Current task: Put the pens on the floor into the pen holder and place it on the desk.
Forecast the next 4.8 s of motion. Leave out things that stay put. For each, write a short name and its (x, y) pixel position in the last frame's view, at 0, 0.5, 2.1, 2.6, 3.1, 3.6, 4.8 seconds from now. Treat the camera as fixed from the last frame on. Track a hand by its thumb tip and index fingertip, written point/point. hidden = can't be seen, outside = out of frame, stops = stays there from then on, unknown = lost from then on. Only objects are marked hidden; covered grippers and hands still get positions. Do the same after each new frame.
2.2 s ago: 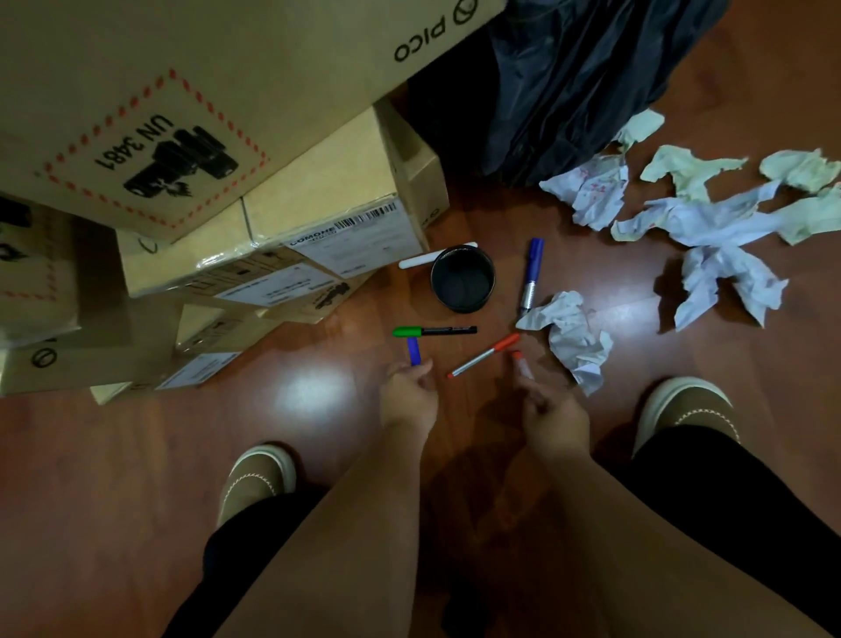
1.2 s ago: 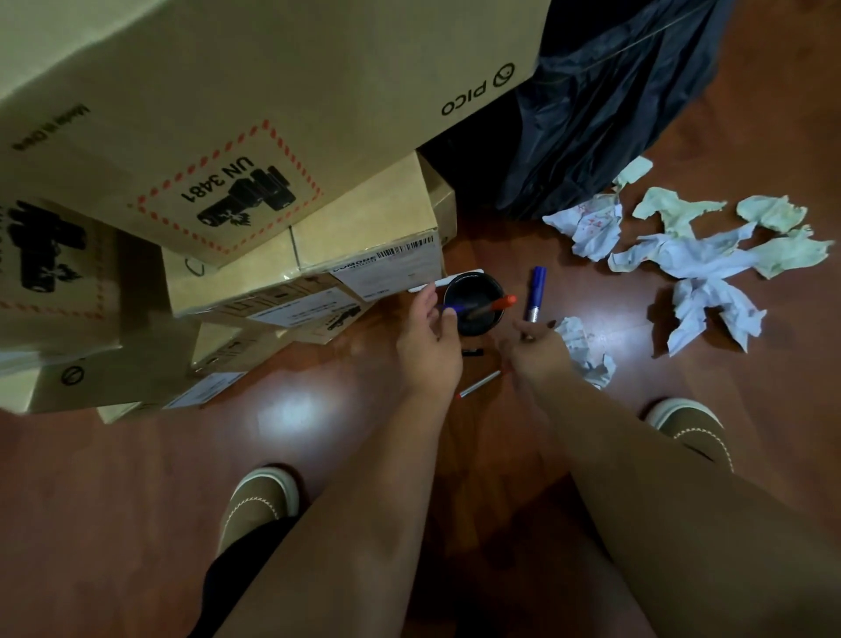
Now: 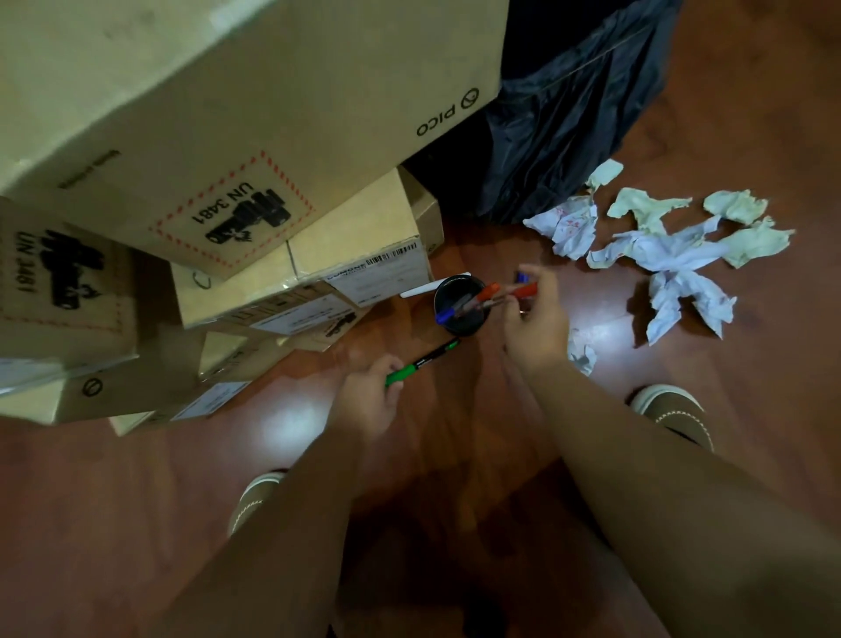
black mesh pen holder: (461, 304) (461, 304) (462, 304) (478, 326) (448, 358) (130, 399) hidden
thin red and white pen: (506, 296) (456, 290) stops
green-capped black pen: (422, 362) (452, 309) (442, 306) stops
white pen: (431, 285) (431, 285) (427, 351) (434, 318) hidden hidden hidden
crumpled white paper: (581, 355) (574, 346) (600, 330) (600, 330) (600, 330) hidden hidden
left hand: (395, 379)/(400, 364) (443, 314)/(432, 286) (432, 374)/(423, 379) (458, 322)/(447, 313) (419, 376)/(413, 325) (213, 424)/(183, 203) unknown
right hand: (514, 298)/(521, 265) (525, 329)/(526, 316) (465, 316)/(488, 296) (495, 340)/(485, 315) (496, 362)/(468, 314) (367, 325)/(243, 224) unknown

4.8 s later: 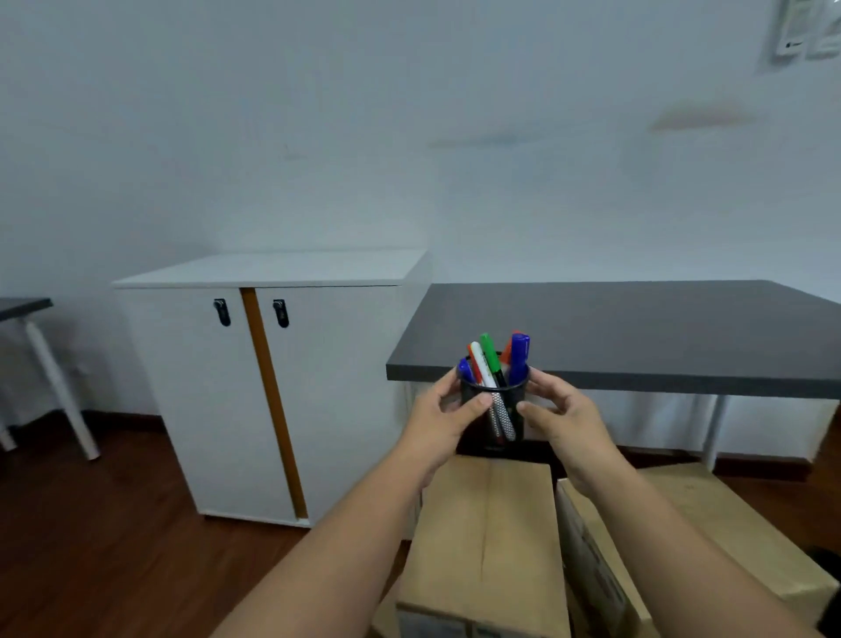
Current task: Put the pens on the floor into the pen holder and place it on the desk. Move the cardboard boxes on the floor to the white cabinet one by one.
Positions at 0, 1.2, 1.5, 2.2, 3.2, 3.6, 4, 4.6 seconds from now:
black mesh pen holder: (494, 409) (452, 313) (457, 301) (459, 282) (465, 275) stops
left hand: (490, 401)/(479, 370) (445, 316)/(434, 304) (448, 305)/(440, 302) (445, 290)/(447, 286) (465, 300)/(461, 294) (464, 331)/(456, 319) (457, 364)/(449, 346) (423, 559)/(416, 572)
right hand: (522, 406)/(520, 366) (460, 321)/(471, 302) (468, 310)/(474, 294) (473, 298)/(472, 281) (478, 299)/(484, 294) (495, 325)/(499, 319) (508, 362)/(509, 349) (527, 587)/(542, 601)

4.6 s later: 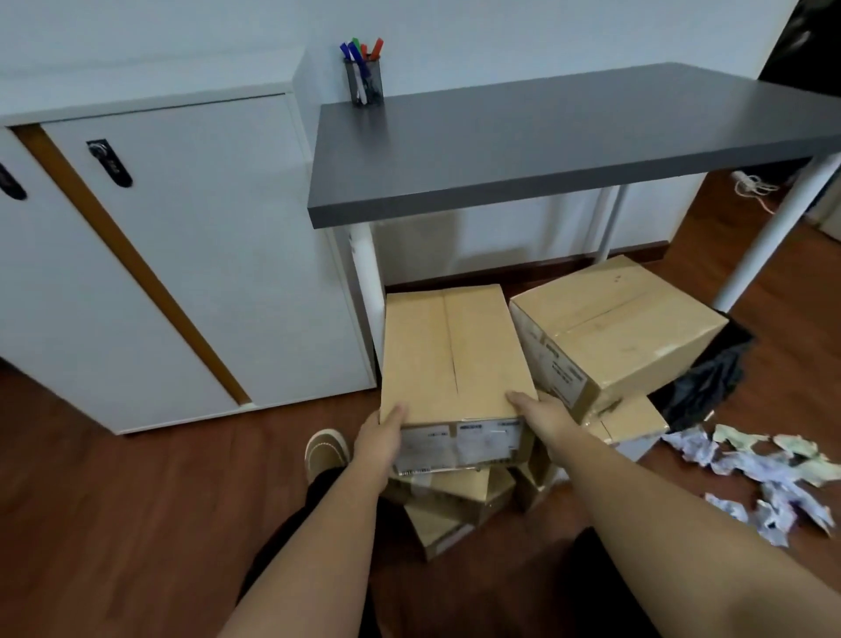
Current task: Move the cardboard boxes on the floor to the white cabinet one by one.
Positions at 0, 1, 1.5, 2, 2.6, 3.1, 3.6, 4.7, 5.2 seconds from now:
cardboard box with overlapping shipping labels: (453, 375) (308, 148) outside (191, 44) (201, 21) (196, 11) stops
cardboard box with white tape strip: (451, 492) (451, 492) (451, 492) (451, 492) (451, 492) (451, 492) (451, 492) (390, 389) outside
left hand: (404, 399)/(396, 411) outside outside (120, 61)/outside (185, 86)/(144, 44) (205, 72)/(192, 52) (256, 161)/(241, 134) (352, 320)/(371, 331) outside
right hand: (506, 391)/(514, 397) outside outside outside (254, 79)/(258, 28) (242, 67)/(275, 51) (310, 156)/(316, 130) (488, 371)/(499, 358) unknown

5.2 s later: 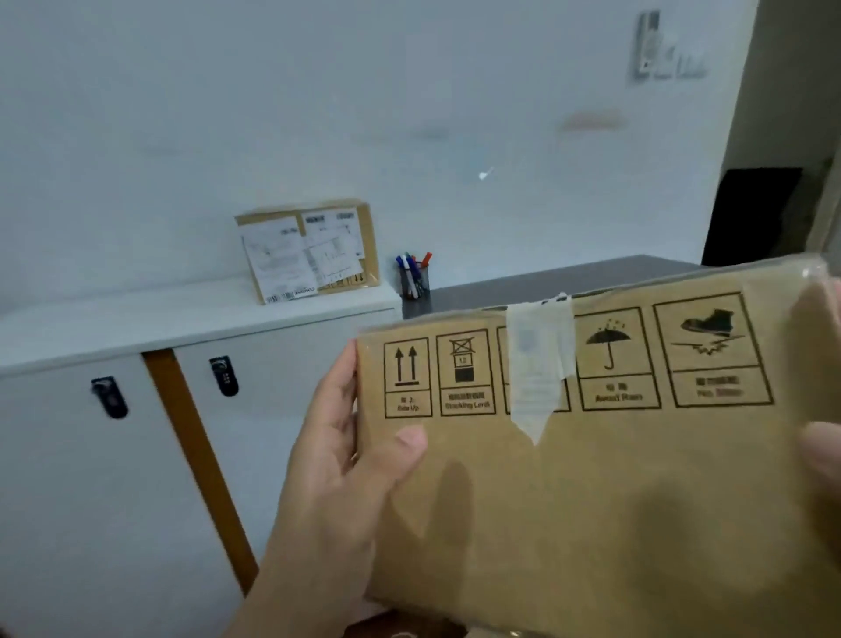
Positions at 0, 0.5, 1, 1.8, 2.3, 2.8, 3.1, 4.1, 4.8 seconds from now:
cardboard box with white tape strip: (591, 454) (19, 300) (116, 299) (175, 269) stops
left hand: (426, 470)/(387, 341) outside (45, 309)/outside (173, 318)/(128, 283) (224, 321)/(214, 302) (480, 608)/(457, 540) outside outside (415, 580)/(413, 577)

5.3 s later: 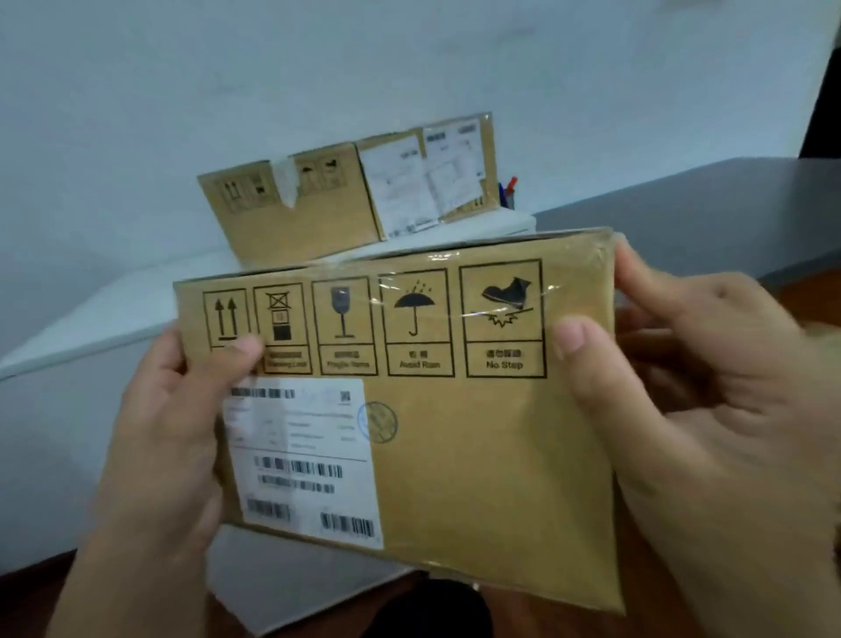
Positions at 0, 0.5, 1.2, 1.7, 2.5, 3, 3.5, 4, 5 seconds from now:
cardboard box marked 21/57: (407, 414) outside (144, 254) (152, 243) hidden hidden hidden hidden (145, 246)
PICO cardboard box with white labels: outside outside outside outside outside outside outside outside (456, 53)
left hand: (259, 337)/(251, 308) outside (153, 303)/(118, 277) (193, 295)/(187, 284) (656, 532)/(656, 483) (791, 475)/(771, 440) (780, 376)/(757, 393) outside (413, 86)/outside
right hand: (575, 321)/(588, 241) (133, 307)/(147, 236) (227, 341)/(217, 311) (298, 325)/(281, 271) (750, 542)/(763, 510) outside outside outside (536, 72)/outside

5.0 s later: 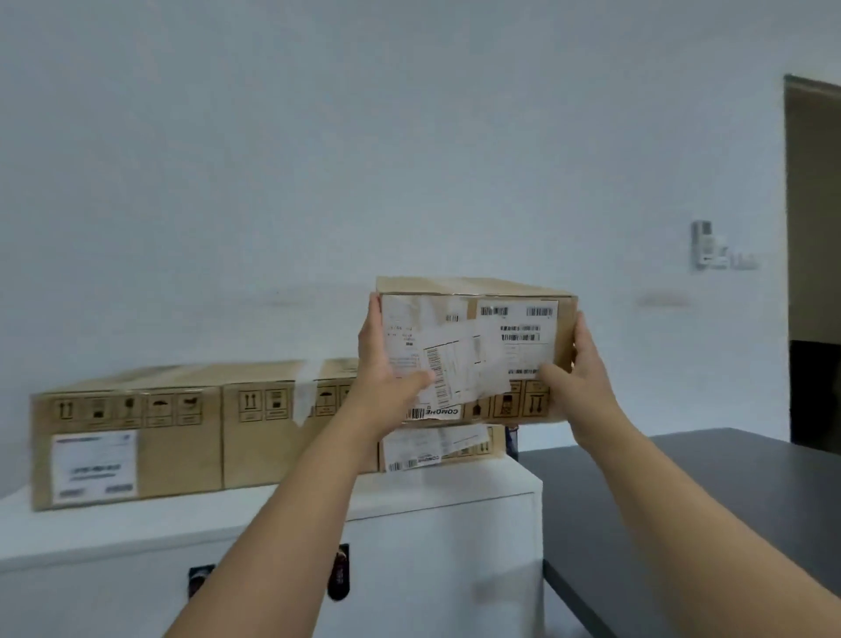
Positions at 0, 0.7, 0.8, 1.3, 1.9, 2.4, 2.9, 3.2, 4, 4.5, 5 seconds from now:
PICO cardboard box with white labels: (476, 353) (435, 328) (432, 327) (447, 346) stops
cardboard box marked 34/57: outside outside outside outside outside outside outside outside outside outside (412, 247)
left hand: (435, 368)/(379, 286) (383, 378)/(386, 363) (389, 384)/(379, 363) (562, 463)/(553, 424) outside outside outside outside outside outside/(812, 324) (316, 288)/(252, 198)
right hand: (543, 371)/(564, 310) (473, 384)/(502, 340) (475, 390)/(497, 348) (596, 452)/(608, 416) outside outside outside outside outside outside (521, 225)/(585, 173)

